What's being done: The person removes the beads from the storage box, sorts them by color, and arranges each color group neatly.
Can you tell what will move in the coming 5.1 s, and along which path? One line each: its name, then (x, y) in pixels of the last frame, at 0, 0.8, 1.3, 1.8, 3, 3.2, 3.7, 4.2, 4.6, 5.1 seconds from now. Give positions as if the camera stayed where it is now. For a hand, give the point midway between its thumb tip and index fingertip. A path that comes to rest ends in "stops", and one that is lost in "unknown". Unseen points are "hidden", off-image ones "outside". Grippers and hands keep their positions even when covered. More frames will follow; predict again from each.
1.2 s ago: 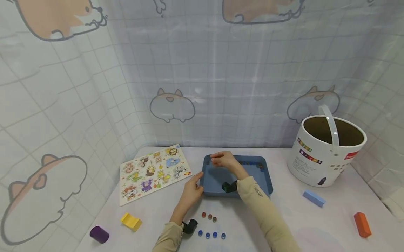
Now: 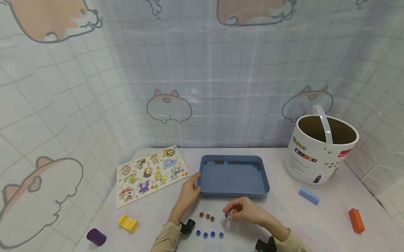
blue bead: (227, 215) (228, 236) stops
reddish-brown bead: hidden hidden hidden hidden hidden hidden (214, 166) (221, 191) (218, 215) (217, 218)
right hand: (222, 217) (221, 241) (225, 200) (214, 157) (197, 166) (198, 164) (209, 167) (217, 193) (214, 218) (212, 221)

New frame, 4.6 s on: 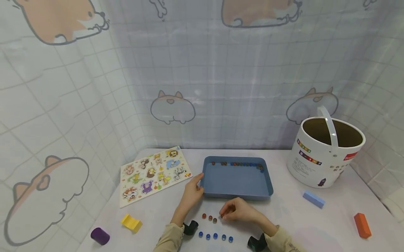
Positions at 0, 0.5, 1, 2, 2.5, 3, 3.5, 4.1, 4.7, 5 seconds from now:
red bead: hidden hidden hidden hidden hidden hidden (219, 162) (224, 191) (226, 219) (227, 220)
right hand: (217, 219) (214, 223) (216, 186) (212, 161) (204, 165) (202, 167) (213, 163) (220, 192) (223, 223) (221, 224)

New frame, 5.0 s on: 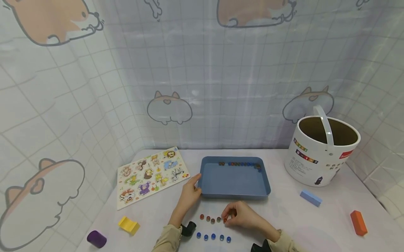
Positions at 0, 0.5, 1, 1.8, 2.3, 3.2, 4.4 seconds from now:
right hand: (219, 224) (222, 197) (218, 160) (214, 164) (216, 167) (217, 168) (199, 170)

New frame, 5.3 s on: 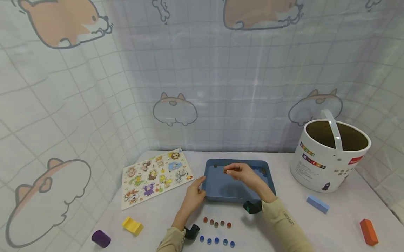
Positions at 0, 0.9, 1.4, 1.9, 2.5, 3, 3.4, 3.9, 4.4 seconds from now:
reddish-brown bead: (225, 172) (236, 226) stops
reddish-brown bead: (215, 166) (215, 166) (215, 166) (215, 166) (215, 166) (214, 165) (212, 164) (227, 172) (240, 210)
right hand: (220, 172) (231, 229) (237, 187) (220, 164) (208, 167) (203, 171) (206, 164) (222, 173) (236, 213)

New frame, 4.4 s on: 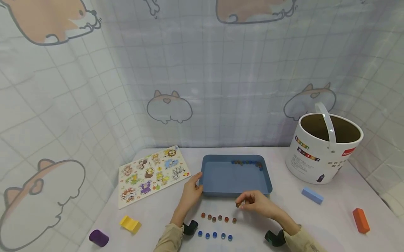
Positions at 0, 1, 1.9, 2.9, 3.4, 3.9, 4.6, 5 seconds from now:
reddish-brown bead: (237, 205) (241, 221) stops
blue bead: hidden hidden hidden hidden hidden hidden (223, 158) (234, 179)
right hand: (233, 208) (240, 199) (235, 163) (229, 162) (204, 168) (200, 170) (219, 158) (230, 181)

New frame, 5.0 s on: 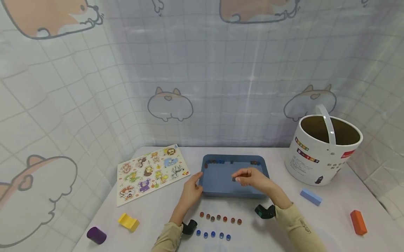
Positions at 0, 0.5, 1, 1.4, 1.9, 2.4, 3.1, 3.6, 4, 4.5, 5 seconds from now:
blue bead: (234, 178) (239, 220) (236, 235) (236, 238) stops
small glass bead: hidden hidden hidden hidden hidden hidden (225, 163) (226, 162) (234, 163) (245, 187) (247, 216)
right hand: (229, 180) (235, 223) (232, 238) (234, 230) (242, 177) (227, 156) (220, 163) (221, 162) (229, 163) (238, 187) (243, 219)

